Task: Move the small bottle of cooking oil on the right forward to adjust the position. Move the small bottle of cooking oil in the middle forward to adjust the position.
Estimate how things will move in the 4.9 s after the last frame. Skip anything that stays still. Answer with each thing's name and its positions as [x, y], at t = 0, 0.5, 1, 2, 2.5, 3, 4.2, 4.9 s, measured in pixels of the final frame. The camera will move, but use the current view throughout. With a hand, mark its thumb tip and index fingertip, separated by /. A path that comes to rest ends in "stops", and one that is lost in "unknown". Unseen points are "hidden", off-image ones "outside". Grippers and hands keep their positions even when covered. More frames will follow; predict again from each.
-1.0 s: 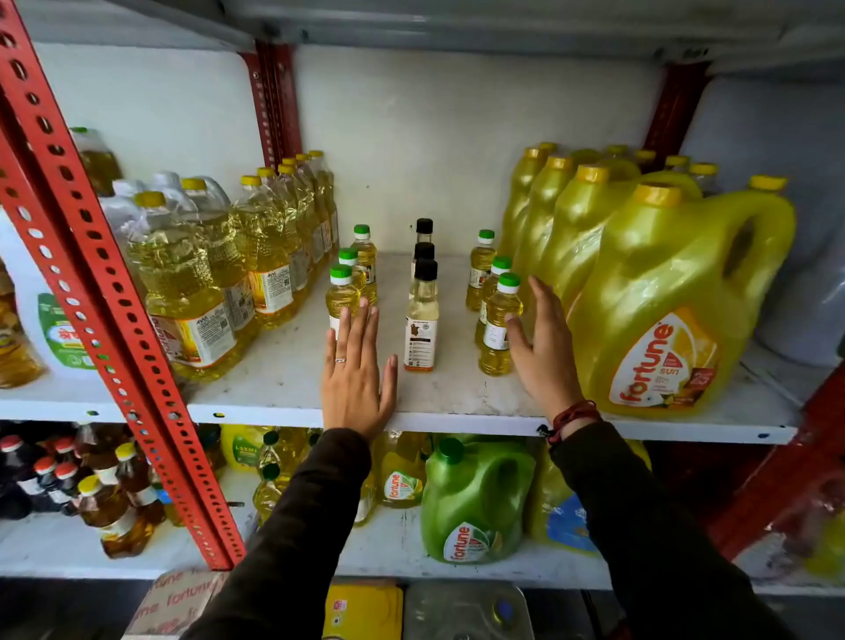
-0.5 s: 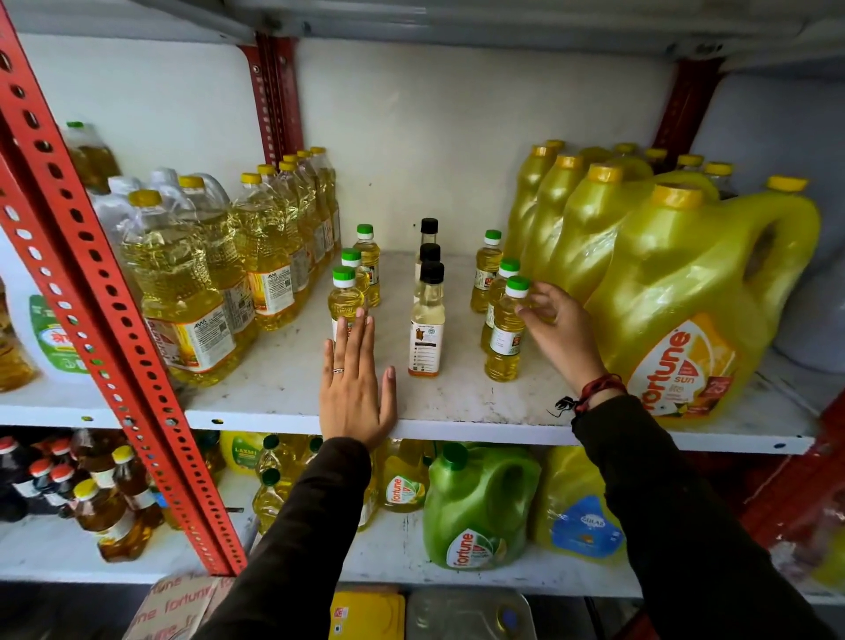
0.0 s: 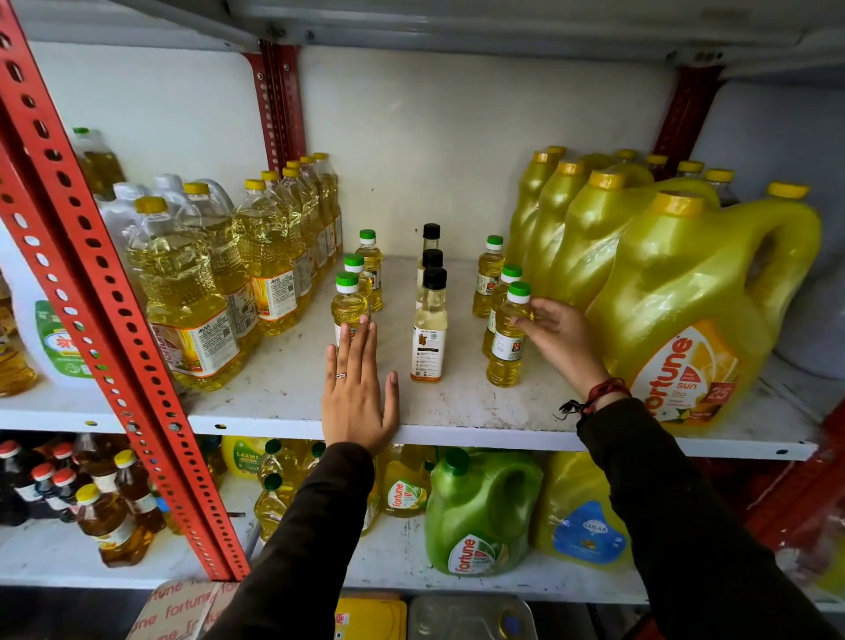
small green-capped oil bottle: [508, 338] [510, 340] [509, 340] [526, 371] stops
small black-capped oil bottle: [429, 330] [429, 330] [429, 330] [429, 330] [429, 330] [429, 330] [425, 331] [426, 349]
left hand: [392, 369]/[366, 323] [393, 369]/[367, 324] [394, 369]/[366, 324] [393, 370]/[365, 323] [393, 370]/[361, 321] [393, 369]/[360, 321] [367, 375]/[336, 326] [367, 375]/[336, 326]
right hand: [510, 320]/[517, 301] [507, 320]/[527, 298] [496, 320]/[528, 304] [515, 355]/[540, 339] [515, 358]/[541, 343] [528, 328]/[572, 291] [415, 312]/[430, 302] [420, 327]/[426, 319]

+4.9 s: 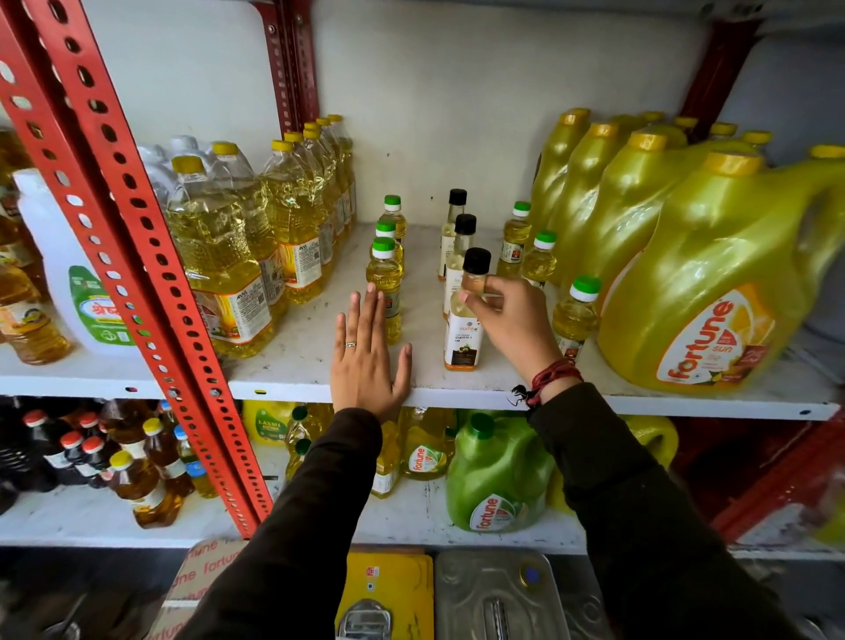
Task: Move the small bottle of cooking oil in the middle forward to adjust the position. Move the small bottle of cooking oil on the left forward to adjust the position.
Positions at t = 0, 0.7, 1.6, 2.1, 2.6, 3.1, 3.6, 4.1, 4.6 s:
small green-capped oil bottle: [384, 292] [384, 292] [384, 292] [373, 296] [372, 296] [374, 301] [370, 326] [369, 329] [365, 331]
left hand: [405, 341]/[372, 292] [405, 340]/[373, 292] [325, 338]/[299, 287] stops
right hand: [462, 292]/[465, 284] [465, 307]/[472, 298] [367, 259]/[380, 245] [351, 266]/[389, 263] [358, 276]/[375, 264] [354, 281]/[377, 269] [346, 304]/[374, 290] [342, 304]/[380, 291] [334, 299]/[381, 287]

